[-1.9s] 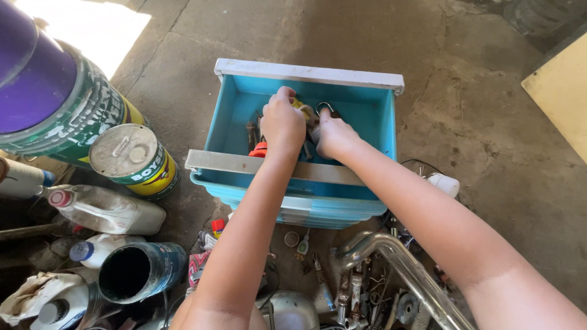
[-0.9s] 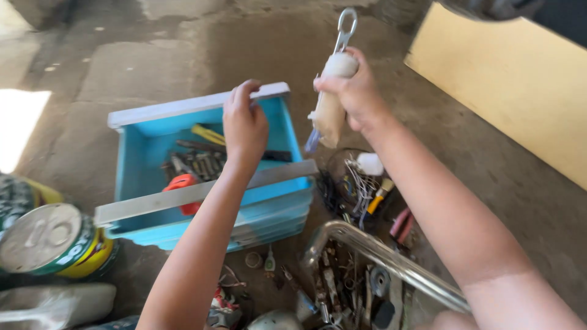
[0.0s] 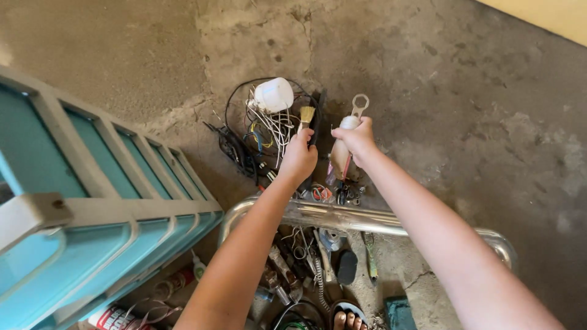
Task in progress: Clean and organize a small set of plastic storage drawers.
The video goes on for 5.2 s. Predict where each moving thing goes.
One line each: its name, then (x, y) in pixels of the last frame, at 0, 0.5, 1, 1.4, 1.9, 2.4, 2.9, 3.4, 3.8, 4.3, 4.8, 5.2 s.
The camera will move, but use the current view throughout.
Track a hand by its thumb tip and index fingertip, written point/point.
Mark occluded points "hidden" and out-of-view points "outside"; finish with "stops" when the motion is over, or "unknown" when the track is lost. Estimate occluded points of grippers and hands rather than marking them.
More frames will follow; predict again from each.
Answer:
white cylindrical tool with metal ring: (346, 142) (324, 134) (323, 144) stops
orange tape measure: outside outside outside outside outside outside outside outside outside outside (230, 81) (289, 142)
yellow-handled screwdriver: outside outside outside outside outside outside outside (11, 169) outside outside (269, 68) (333, 125)
dark flat metal file: outside outside outside outside outside outside outside outside outside outside (172, 154) (258, 154)
left hand: (312, 145)/(310, 131) (314, 145)/(312, 129) (303, 96)/(286, 69) (90, 76)/(36, 12) outside outside outside outside outside outside (170, 78)/(193, 82) (275, 133)/(268, 140)
right hand: (334, 132)/(355, 118) (326, 128)/(332, 124) (327, 70)/(327, 66) outside (0, 184)/outside outside outside (13, 208)/(9, 172) outside outside (235, 100)/(253, 79) (318, 143)/(335, 123)

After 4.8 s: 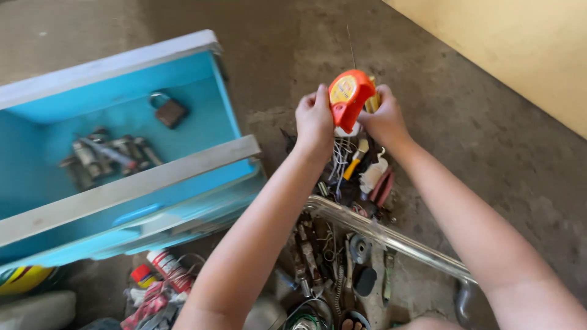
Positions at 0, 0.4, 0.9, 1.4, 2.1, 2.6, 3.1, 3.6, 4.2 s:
orange tape measure: (349, 97) (356, 158) (353, 166) stops
yellow-handled screwdriver: (371, 96) (394, 154) (373, 166) (367, 170) stops
dark flat metal file: (298, 134) (338, 157) (368, 174) (378, 185) hidden hidden hidden hidden hidden
bunch of thin metal tools: hidden hidden hidden hidden hidden (110, 145) (110, 145) (120, 135) (137, 133)
left hand: (319, 85)/(327, 91) (353, 146)/(343, 151) (357, 160)/(342, 155) (362, 118)/(359, 113) (140, 90)/(141, 83) (97, 150)/(69, 156) (88, 147)/(99, 150) (120, 144)/(98, 149) (132, 141)/(94, 144)
right hand: (352, 110)/(368, 100) (382, 163)/(399, 152) (369, 169)/(379, 162) (395, 125)/(397, 116) (207, 76)/(202, 69) (110, 171)/(144, 115) (107, 178)/(150, 117) (127, 154)/(147, 121) (152, 143)/(153, 123)

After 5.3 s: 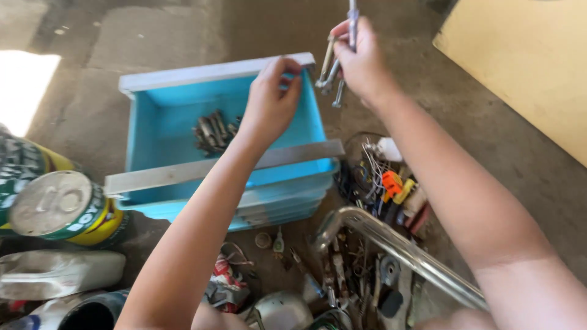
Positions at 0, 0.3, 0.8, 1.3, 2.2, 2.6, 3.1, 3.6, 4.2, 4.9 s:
rusty padlock: (266, 103) (266, 103) (266, 103) (266, 103) (266, 103) (259, 105) (252, 107) hidden hidden (245, 107)
bunch of thin metal tools: (339, 62) (425, 90) (367, 169) (334, 168) hidden hidden hidden hidden hidden hidden
single metal bolt with nut: hidden (243, 128) (243, 128) (243, 128) (243, 128) (237, 125) (230, 121) (225, 117) (248, 98) (245, 115)
left hand: (299, 79)/(297, 68) (410, 116)/(418, 93) (342, 190)/(337, 185) (336, 200)/(325, 193) (384, 137)/(383, 111) (269, 101)/(265, 86) (219, 135)/(175, 130) (231, 137)/(183, 117) (215, 131)/(176, 120) (220, 126)/(188, 117)
right hand: (336, 42)/(336, 34) (406, 101)/(409, 90) (366, 166)/(366, 161) (330, 175)/(331, 171) (391, 115)/(385, 114) (329, 78)/(322, 76) (245, 140)/(251, 127) (233, 130)/(238, 117) (244, 102)/(242, 105) (239, 128)/(256, 110)

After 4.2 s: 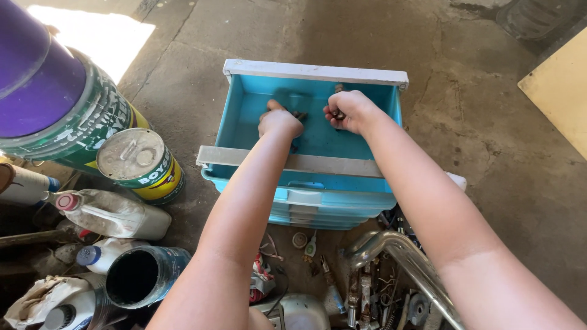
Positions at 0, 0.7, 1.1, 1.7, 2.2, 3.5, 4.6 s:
rusty padlock: hidden (328, 109) (325, 95) (432, 100) hidden (420, 211) hidden
bunch of large metal bolts: (295, 126) (294, 117) (290, 114) (331, 95) (554, 155) (397, 188) hidden
single metal bolt with nut: (338, 103) (332, 117) (328, 110) (474, 88) hidden (435, 207) hidden
left hand: (300, 125)/(268, 107) (306, 122)/(279, 107) (300, 109)/(292, 102) (340, 84)/(339, 82) (570, 163)/(560, 155) (400, 197)/(392, 189) (457, 160)/(446, 130)
right hand: (330, 105)/(327, 107) (321, 127)/(339, 114) (318, 114)/(328, 105) (431, 92)/(435, 91) (500, 165)/(492, 164) (418, 212)/(425, 211) (436, 137)/(431, 134)

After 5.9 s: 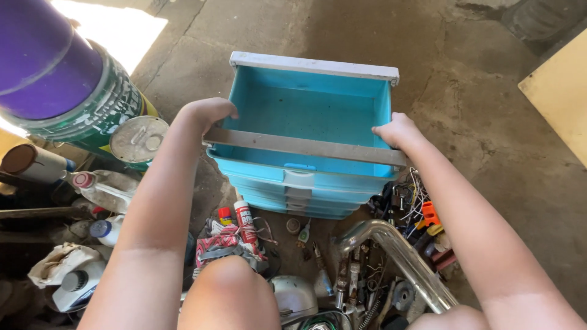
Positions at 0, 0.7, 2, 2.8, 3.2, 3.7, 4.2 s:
blue plastic drawer unit: (305, 139) (338, 115) (329, 109) (331, 105) stops
left hand: (236, 114)/(230, 117) (247, 93)/(248, 109) (292, 84)/(270, 72) (300, 87)/(280, 61) (293, 89)/(276, 64) (265, 100)/(257, 94) (274, 106)/(275, 109)
right hand: (373, 131)/(388, 123) (354, 138)/(355, 133) (329, 141)/(341, 132) (333, 147)/(339, 126) (374, 96)/(396, 64) (366, 97)/(381, 88) (369, 98)/(386, 95)

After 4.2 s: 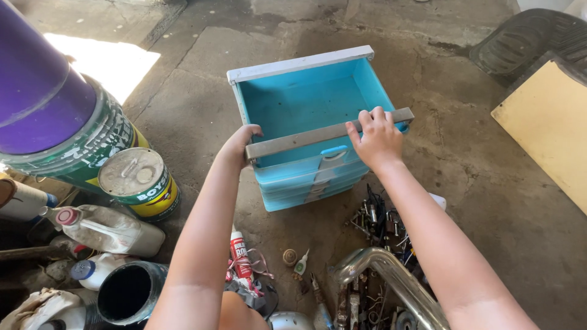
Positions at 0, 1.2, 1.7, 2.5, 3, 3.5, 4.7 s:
blue plastic drawer unit: (315, 130) (318, 134) (321, 147) (323, 135) (317, 124) (311, 119) (311, 119)
blue plastic drawer: (312, 192) (312, 192) (312, 192) (312, 192) (312, 192) (318, 187) (309, 169)
blue plastic drawer: (310, 200) (310, 200) (310, 200) (310, 200) (310, 200) (310, 200) (312, 183)
left hand: (261, 133)/(262, 136) (256, 141)/(262, 145) (251, 148)/(263, 148) (257, 118)/(263, 121) (248, 96)/(253, 105) (253, 169)/(257, 172) (217, 135)/(226, 131)
right hand: (347, 125)/(362, 122) (385, 142)/(392, 136) (391, 160)/(386, 157) (389, 127)/(392, 126) (328, 151)/(327, 120) (369, 181)/(396, 174) (327, 166)/(322, 169)

